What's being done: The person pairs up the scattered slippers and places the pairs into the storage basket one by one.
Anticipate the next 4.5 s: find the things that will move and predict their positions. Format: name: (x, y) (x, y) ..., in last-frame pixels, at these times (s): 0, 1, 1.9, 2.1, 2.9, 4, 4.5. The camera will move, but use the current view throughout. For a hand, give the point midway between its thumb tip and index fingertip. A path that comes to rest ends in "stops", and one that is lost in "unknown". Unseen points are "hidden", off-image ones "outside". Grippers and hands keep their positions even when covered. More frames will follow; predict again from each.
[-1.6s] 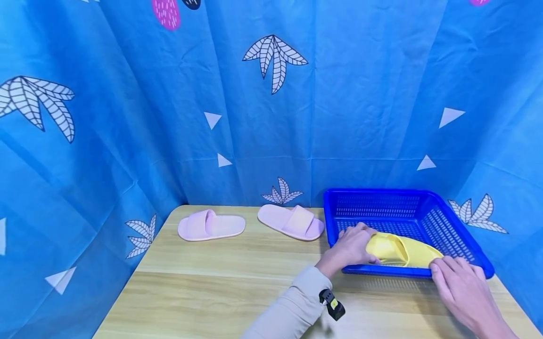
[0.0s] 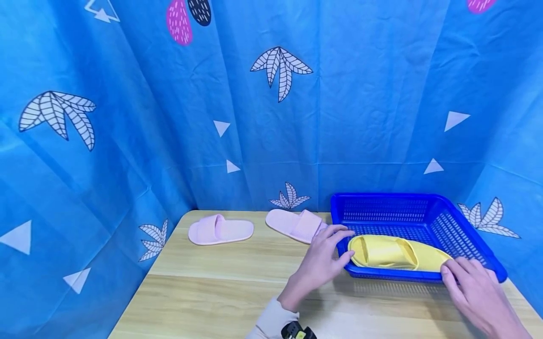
left hand: (352, 244) (311, 237) (284, 232) (278, 230) (261, 231) (237, 230) (231, 226)
right hand: (440, 272) (414, 251) (387, 237) (381, 235) (356, 230) (327, 224) (317, 222)

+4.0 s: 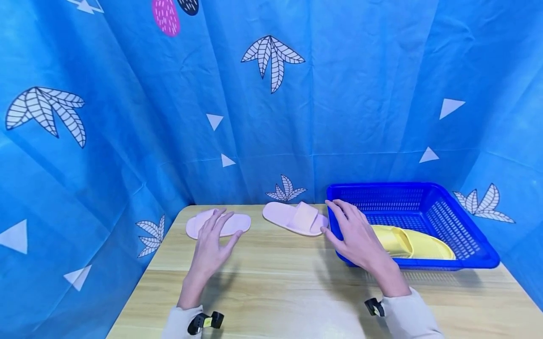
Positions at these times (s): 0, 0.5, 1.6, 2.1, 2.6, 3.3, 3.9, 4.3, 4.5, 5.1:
left hand: (233, 224) (227, 220) (219, 217) (216, 216) (213, 218) (211, 218) (213, 221) (213, 223) (213, 223) (211, 229)
right hand: (321, 216) (311, 214) (294, 211) (290, 213) (289, 214) (291, 216) (295, 219) (297, 218) (298, 219) (291, 228)

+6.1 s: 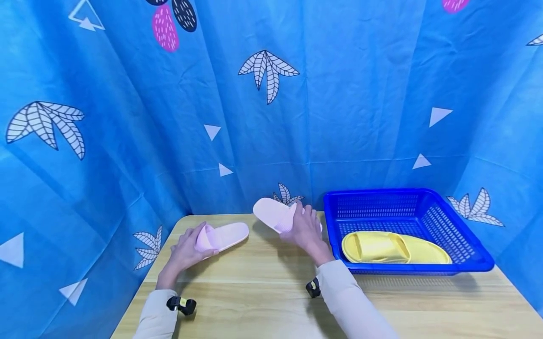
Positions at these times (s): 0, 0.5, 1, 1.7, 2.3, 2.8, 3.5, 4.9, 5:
pink slipper: (214, 239) (214, 237) (218, 235) (225, 233) (231, 226) (238, 224) (248, 222) (259, 227) (259, 227)
pink slipper: (287, 218) (290, 213) (298, 210) (310, 212) (325, 213) (339, 215) (356, 218) (366, 223) (366, 223)
left hand: (206, 237) (207, 237) (211, 236) (217, 232) (222, 226) (229, 224) (238, 222) (249, 228) (250, 229)
right hand: (287, 218) (291, 212) (302, 211) (318, 215) (334, 216) (349, 218) (366, 221) (377, 227) (378, 228)

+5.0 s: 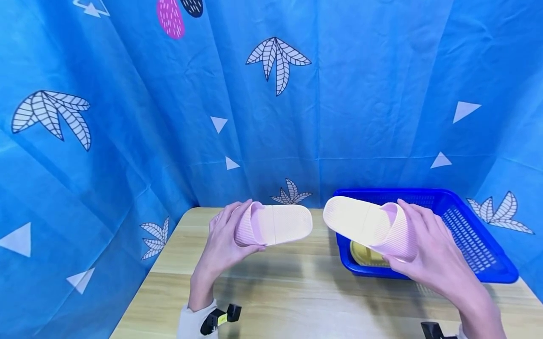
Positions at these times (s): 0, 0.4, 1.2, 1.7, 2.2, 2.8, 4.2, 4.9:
pink slipper: (264, 225) (265, 225) (268, 226) (272, 228) (276, 231) (281, 233) (292, 239) (297, 243)
pink slipper: (378, 227) (376, 230) (373, 234) (370, 237) (368, 239) (363, 240) (356, 245) (352, 247)
left hand: (254, 227) (256, 226) (260, 228) (264, 230) (269, 232) (273, 234) (285, 240) (291, 243)
right hand: (390, 233) (387, 233) (379, 239) (375, 240) (373, 241) (368, 242) (359, 245) unknown

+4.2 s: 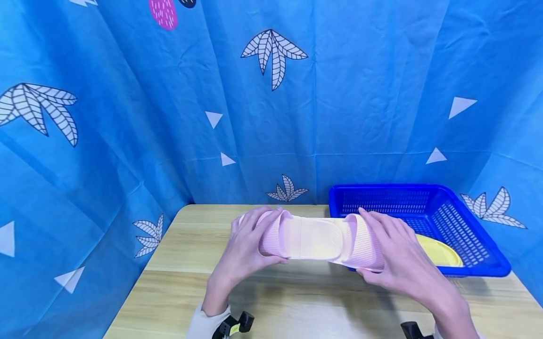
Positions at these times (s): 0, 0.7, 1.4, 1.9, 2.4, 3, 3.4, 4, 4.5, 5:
pink slipper: (288, 236) (294, 240) (298, 242) (299, 243) (300, 244) (301, 245) (302, 246) stops
pink slipper: (352, 242) (349, 244) (345, 247) (343, 248) (341, 249) (339, 250) (337, 251) (334, 251) stops
left hand: (282, 237) (288, 241) (292, 243) (292, 243) (293, 243) (295, 244) (297, 245) stops

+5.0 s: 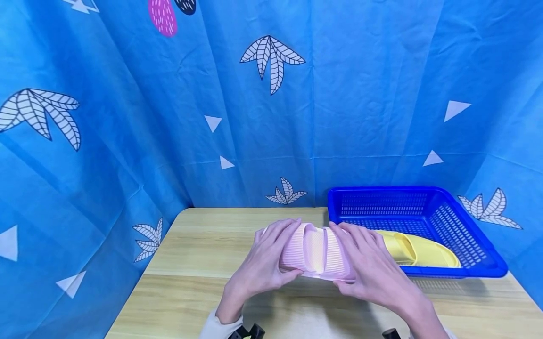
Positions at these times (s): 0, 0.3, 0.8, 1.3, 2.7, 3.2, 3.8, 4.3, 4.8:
pink slipper: (304, 249) (304, 249) (304, 249) (305, 249) (306, 251) (307, 249) (303, 243) (298, 237) (297, 233)
pink slipper: (331, 252) (330, 252) (329, 252) (328, 252) (328, 254) (330, 253) (330, 247) (325, 240) (324, 235)
left hand: (299, 249) (301, 250) (302, 250) (304, 250) (304, 250) (305, 249) (302, 244) (296, 238) (295, 234)
right hand: (329, 255) (329, 254) (327, 255) (325, 255) (324, 257) (327, 256) (340, 251) (356, 248) (370, 253)

